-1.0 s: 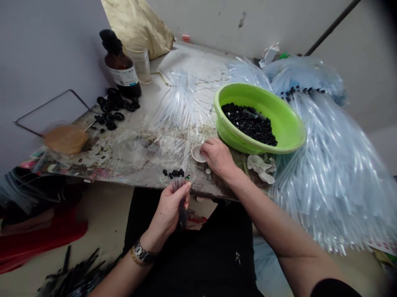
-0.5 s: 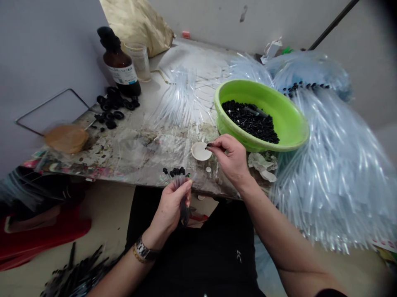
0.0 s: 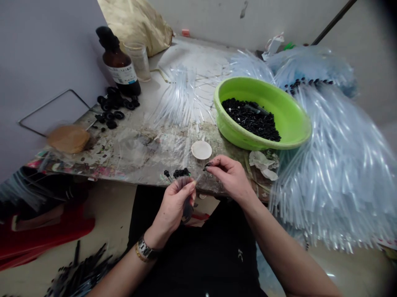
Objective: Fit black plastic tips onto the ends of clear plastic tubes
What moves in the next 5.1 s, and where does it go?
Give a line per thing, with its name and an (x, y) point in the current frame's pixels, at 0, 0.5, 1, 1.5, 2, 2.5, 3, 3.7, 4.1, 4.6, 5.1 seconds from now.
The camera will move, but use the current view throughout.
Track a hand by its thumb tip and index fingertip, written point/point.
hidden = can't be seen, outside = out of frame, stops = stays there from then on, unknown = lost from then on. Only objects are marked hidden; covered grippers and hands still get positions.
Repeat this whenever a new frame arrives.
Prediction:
bundle of clear tubes with black tips: (184, 187) (186, 188) (187, 190) (188, 193) (191, 194) (195, 198) (197, 199) (200, 202) (202, 203) (202, 195) (217, 198)
small black plastic tip: (206, 167) (207, 171) (209, 175) (210, 181) (212, 185) (215, 193) (214, 197) (215, 199) (218, 200) (218, 193) hidden
left hand: (195, 183)/(194, 184) (197, 184)/(197, 185) (198, 187)/(197, 188) (201, 191)/(199, 191) (205, 193)/(204, 196) (209, 199)/(208, 202) (211, 200)/(203, 213) (214, 204)/(208, 215) (215, 204)/(209, 216) (216, 199)/(214, 200) (242, 182)/(232, 180)
right hand: (208, 168)/(211, 171) (209, 173)/(211, 175) (211, 177)/(213, 180) (213, 183)/(217, 188) (213, 186)/(218, 191) (216, 195)/(222, 198) (215, 198)/(220, 200) (218, 198)/(218, 200) (220, 199)/(221, 202) (230, 184)/(221, 188) (203, 240)/(207, 215)

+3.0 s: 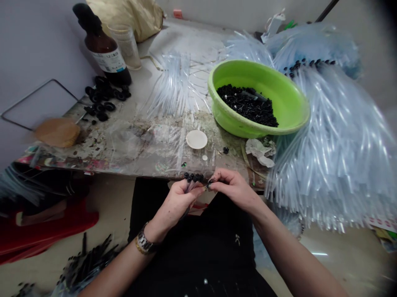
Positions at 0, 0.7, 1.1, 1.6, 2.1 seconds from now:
bundle of clear tubes with black tips: (192, 187) (195, 190) (196, 191) (196, 184) (209, 184)
left hand: (205, 188)/(197, 200) (208, 192)/(203, 203) (210, 192)/(203, 204) (210, 186)/(209, 188) (232, 166)/(223, 165)
right hand: (210, 186)/(215, 188) (212, 186)/(213, 188) (214, 186)/(216, 190) (224, 171)/(216, 176) (197, 225)/(201, 202)

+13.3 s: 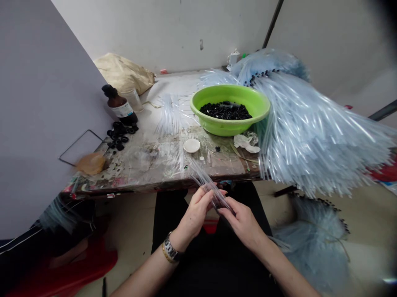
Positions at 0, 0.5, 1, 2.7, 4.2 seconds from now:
bundle of plain clear tubes: (216, 196) (218, 196) (222, 199) (155, 185) (213, 197)
left hand: (213, 191)/(218, 187) (215, 193)/(218, 186) (214, 194)/(216, 185) (158, 169)/(161, 167) (209, 185)/(212, 188)
right hand: (221, 209)/(219, 210) (222, 207)/(218, 209) (224, 202)/(222, 206) (321, 184)/(309, 179) (217, 210)/(213, 216)

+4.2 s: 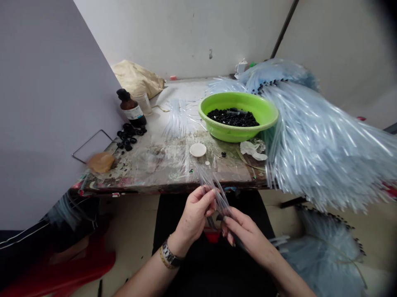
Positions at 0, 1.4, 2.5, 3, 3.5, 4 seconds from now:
bundle of plain clear tubes: (218, 202) (220, 205) (218, 205) (222, 212) (222, 211) (211, 209)
left hand: (215, 190)/(218, 193) (220, 193)/(223, 196) (218, 196)/(218, 204) (224, 202)/(226, 203) (230, 207)/(234, 203) (207, 195)/(210, 195)
right hand: (222, 216)/(218, 222) (226, 213)/(223, 215) (227, 210)/(226, 213) (246, 196)/(243, 197) (230, 208)/(232, 212) (223, 224)/(221, 207)

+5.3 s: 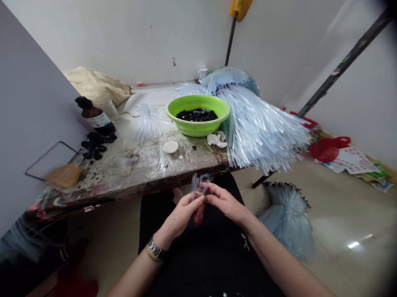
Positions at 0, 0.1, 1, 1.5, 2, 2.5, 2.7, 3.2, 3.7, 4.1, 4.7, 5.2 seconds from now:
bundle of plain clear tubes: (197, 196) (199, 194) (193, 194) (193, 193) (194, 195) (194, 195) (193, 193) (196, 193) (179, 187) (172, 186) (169, 185) (166, 186)
small black plastic tip: (194, 148) (194, 148) (194, 148) (194, 148) (194, 148) (194, 148) (194, 148) (194, 148) (194, 148) (194, 148) (193, 147) (182, 144)
left hand: (205, 198)/(201, 209) (208, 202)/(203, 214) (205, 198)/(203, 216) (205, 197)/(205, 213) (204, 201)/(206, 210) (204, 203)/(208, 210) (203, 200)/(208, 201) (207, 198)/(208, 207) (186, 183)/(188, 190) (179, 182)/(181, 190) (175, 182)/(177, 188) (172, 182)/(175, 188)
right hand: (204, 197)/(196, 188) (201, 197)/(194, 190) (197, 186)/(189, 191) (196, 187)/(189, 191) (196, 186)/(189, 191) (196, 185)/(190, 190) (197, 184)/(191, 190) (196, 186)/(189, 191) (202, 167)/(199, 166) (199, 149)/(196, 149) (197, 147)/(195, 148) (184, 146)/(184, 147)

